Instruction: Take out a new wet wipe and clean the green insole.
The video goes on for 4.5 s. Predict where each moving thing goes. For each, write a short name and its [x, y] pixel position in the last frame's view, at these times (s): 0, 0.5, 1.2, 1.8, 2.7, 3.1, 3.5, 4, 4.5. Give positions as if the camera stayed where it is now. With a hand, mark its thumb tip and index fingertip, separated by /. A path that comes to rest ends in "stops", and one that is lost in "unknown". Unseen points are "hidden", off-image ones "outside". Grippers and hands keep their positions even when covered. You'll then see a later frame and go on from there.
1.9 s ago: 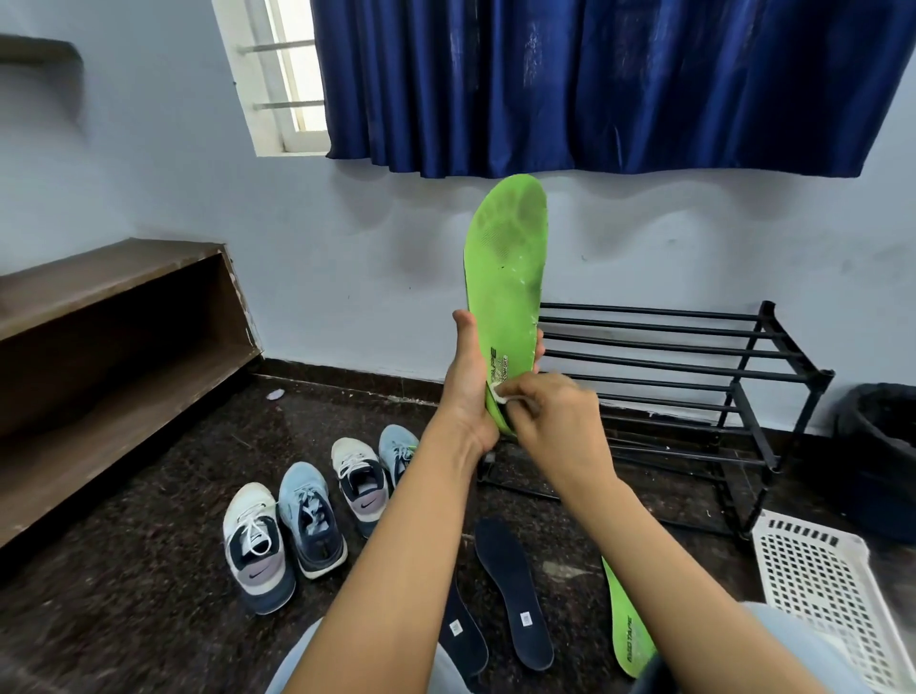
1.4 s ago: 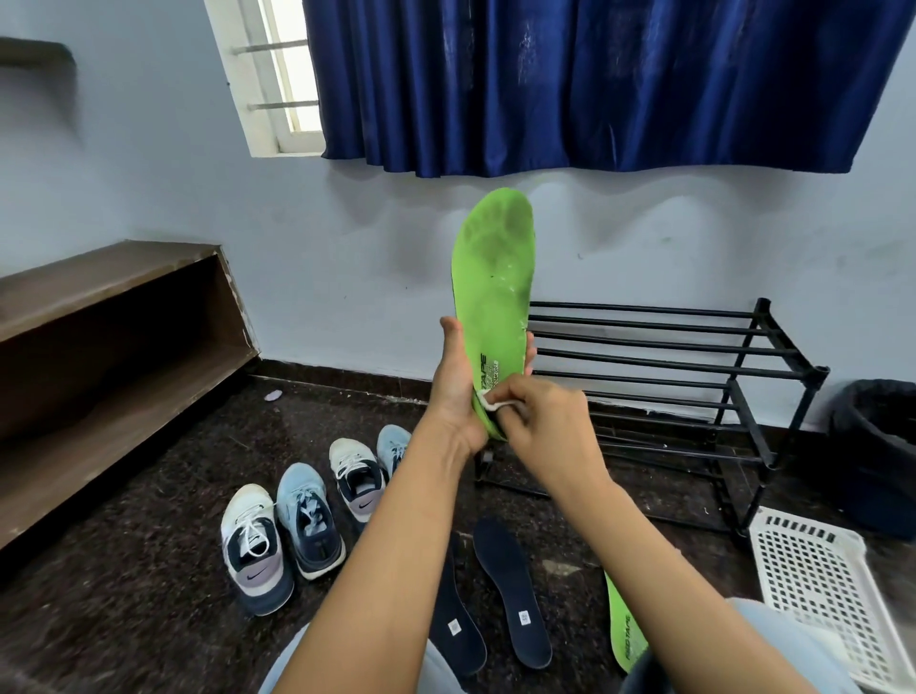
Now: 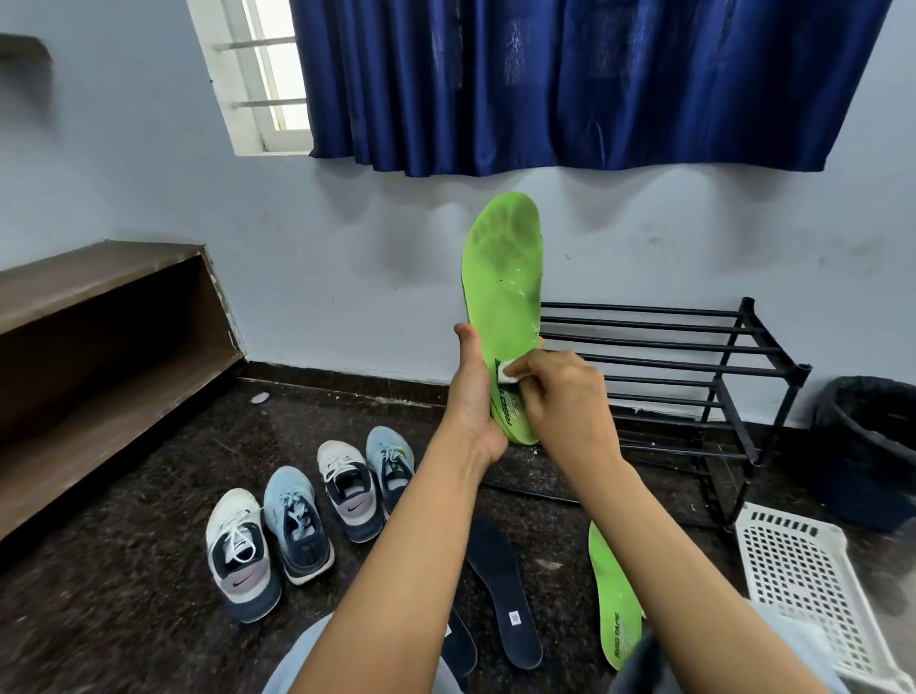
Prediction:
green insole: [504, 318] [531, 318] [536, 327] [497, 318] [501, 309] [535, 305] [495, 302] [533, 314] [525, 309]
white wet wipe: [507, 372] [518, 362] [516, 370] [511, 428] [523, 416] [515, 389] [510, 434] [543, 363] [544, 363]
left hand: [460, 319]/[534, 345] [491, 323]/[558, 350] [497, 329]/[561, 361] [457, 318]/[531, 337] [459, 313]/[536, 327] [492, 313]/[571, 341] [455, 311]/[542, 324] [493, 324]/[557, 343] [483, 322]/[543, 341]
right hand: [531, 384]/[509, 377] [540, 376]/[524, 365] [529, 377]/[512, 364] [525, 431]/[505, 429] [513, 411]/[505, 407] [531, 398]/[514, 385] [533, 434]/[508, 433] [566, 381]/[548, 372] [565, 380]/[551, 369]

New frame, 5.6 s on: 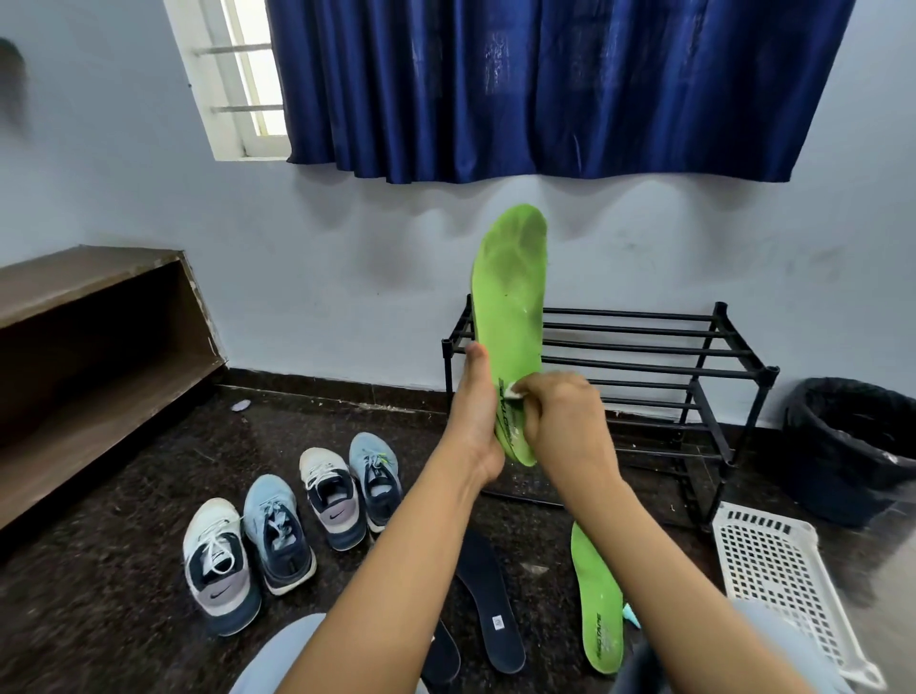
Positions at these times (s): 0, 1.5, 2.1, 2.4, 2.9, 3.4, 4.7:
green insole: [508, 332] [494, 324] [497, 325] [466, 327] [497, 325] [474, 332] [497, 330]
white wet wipe: [512, 391] [487, 395] [497, 388] [486, 403] [498, 384] [488, 415] [498, 403]
left hand: [474, 339]/[520, 357] [460, 333]/[521, 351] [447, 314]/[534, 335] [421, 314]/[512, 324] [452, 318]/[547, 351] [426, 319]/[515, 333] [449, 326]/[533, 346]
right hand: [535, 397]/[517, 389] [507, 407]/[485, 396] [515, 399]/[499, 392] [501, 418]/[481, 409] [508, 392]/[503, 388] [495, 421]/[488, 420] [506, 408]/[500, 405]

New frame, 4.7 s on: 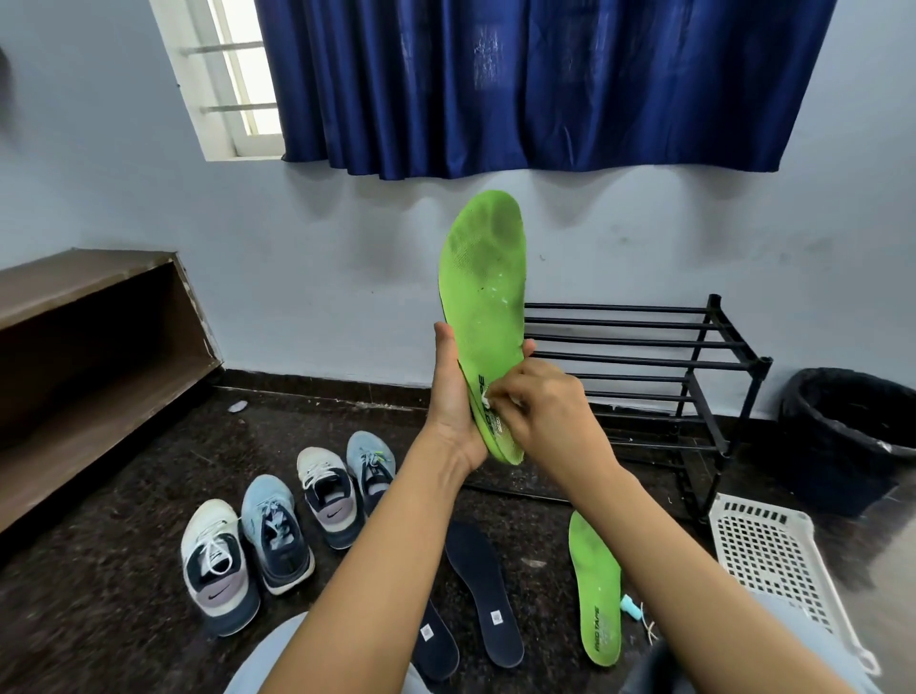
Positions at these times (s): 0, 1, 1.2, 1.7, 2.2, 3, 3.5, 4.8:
green insole: [487, 325] [502, 343] [468, 333] [502, 337] [438, 320] [457, 314] [503, 334] [510, 338]
white wet wipe: [488, 398] [475, 371] [453, 409] [484, 370] [463, 430] [488, 403] [503, 365] [489, 375]
left hand: [438, 321]/[523, 341] [468, 334]/[534, 354] [432, 318]/[507, 341] [467, 322]/[536, 347] [399, 311]/[481, 316] [415, 311]/[496, 314] [464, 326]/[543, 344] [476, 333]/[544, 356]
right hand: [496, 403]/[491, 400] [486, 374]/[477, 368] [462, 411]/[455, 404] [494, 377]/[488, 369] [476, 435]/[465, 431] [500, 411]/[490, 406] [513, 372]/[505, 367] [501, 377]/[492, 370]

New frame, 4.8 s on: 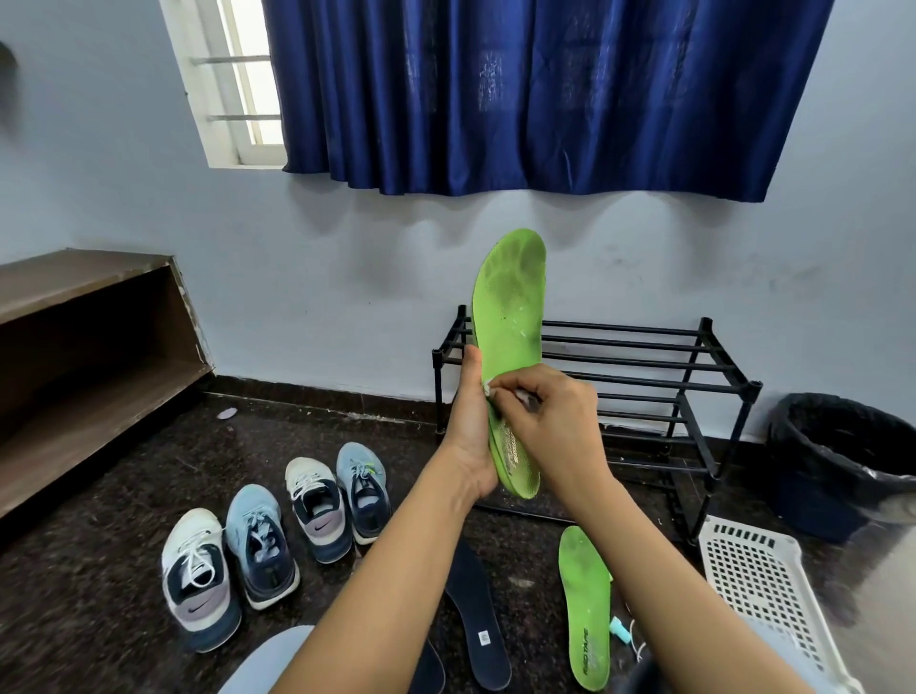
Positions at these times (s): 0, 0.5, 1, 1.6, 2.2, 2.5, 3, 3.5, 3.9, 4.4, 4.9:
green insole: [510, 355] [489, 355] [486, 360] [490, 365] [493, 375] [478, 369] [487, 367] [495, 374] [511, 389] [501, 378] [487, 365]
white wet wipe: [488, 391] [469, 414] [468, 409] [475, 400] [481, 396] [474, 409] [484, 412] [492, 422] [518, 396] [516, 399] [505, 397]
left hand: [476, 348]/[542, 373] [448, 342]/[523, 371] [445, 347]/[519, 374] [455, 351]/[521, 377] [463, 362]/[526, 383] [445, 360]/[515, 381] [450, 355]/[518, 374] [462, 354]/[528, 385] [482, 367]/[541, 387] [466, 358]/[530, 382] [445, 354]/[522, 373]
right hand: [499, 393]/[491, 386] [477, 415]/[471, 409] [476, 410]/[469, 405] [484, 405]/[478, 398] [491, 400]/[483, 396] [485, 412]/[478, 408] [494, 417]/[486, 415] [506, 430]/[500, 431] [533, 400]/[527, 401] [529, 402]/[521, 403] [520, 402]/[514, 401]

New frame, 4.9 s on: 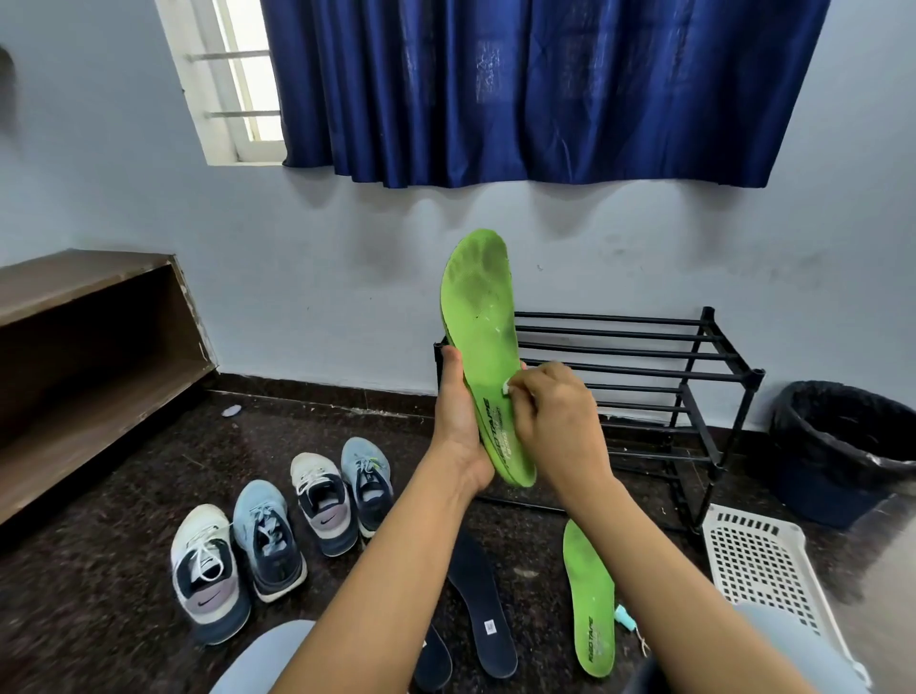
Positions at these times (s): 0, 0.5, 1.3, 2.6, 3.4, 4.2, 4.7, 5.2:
green insole: [488, 356] [480, 368] [473, 379] [487, 388] [507, 399] [507, 400] [484, 392] [502, 400]
white wet wipe: [507, 388] [498, 381] [470, 396] [465, 400] [467, 379] [467, 380] [452, 422] [471, 387]
left hand: [446, 346]/[524, 364] [443, 314]/[511, 346] [440, 322]/[511, 344] [435, 331]/[522, 356] [466, 334]/[531, 378] [459, 340]/[520, 365] [437, 324]/[513, 349] [453, 338]/[524, 363]
right hand: [522, 392]/[516, 392] [508, 384]/[500, 381] [479, 397]/[475, 395] [471, 393]/[464, 390] [477, 378]/[467, 373] [480, 381]/[471, 377] [462, 422]/[452, 422] [483, 387]/[473, 385]

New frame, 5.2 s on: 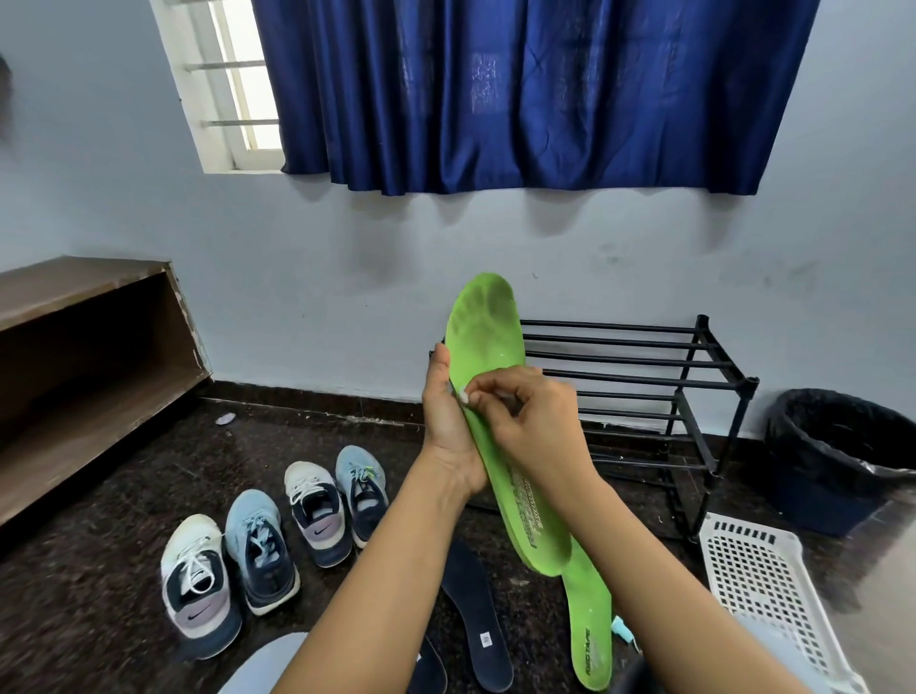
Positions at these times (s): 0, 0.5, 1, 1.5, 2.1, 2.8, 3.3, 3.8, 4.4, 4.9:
green insole: [497, 409] [461, 402] [486, 412] [455, 410] [470, 414] [488, 414] [497, 421] stops
white wet wipe: [465, 396] [446, 440] [469, 396] [450, 444] [461, 431] [479, 414] [499, 404] [508, 394] [513, 384] [513, 411]
left hand: [447, 347]/[519, 372] [413, 331]/[487, 354] [442, 345]/[509, 366] [404, 344]/[486, 364] [417, 350]/[496, 373] [435, 349]/[518, 370] [452, 356]/[533, 380] [458, 363]/[532, 384] [460, 358]/[533, 382] [454, 345]/[525, 376]
right hand: [477, 397]/[467, 394] [456, 442]/[445, 437] [481, 398]/[470, 393] [463, 446]/[450, 444] [472, 436]/[460, 434] [489, 415]/[480, 413] [506, 410]/[498, 406] [516, 401]/[511, 398] [518, 384]/[518, 385] [523, 408]/[517, 407]

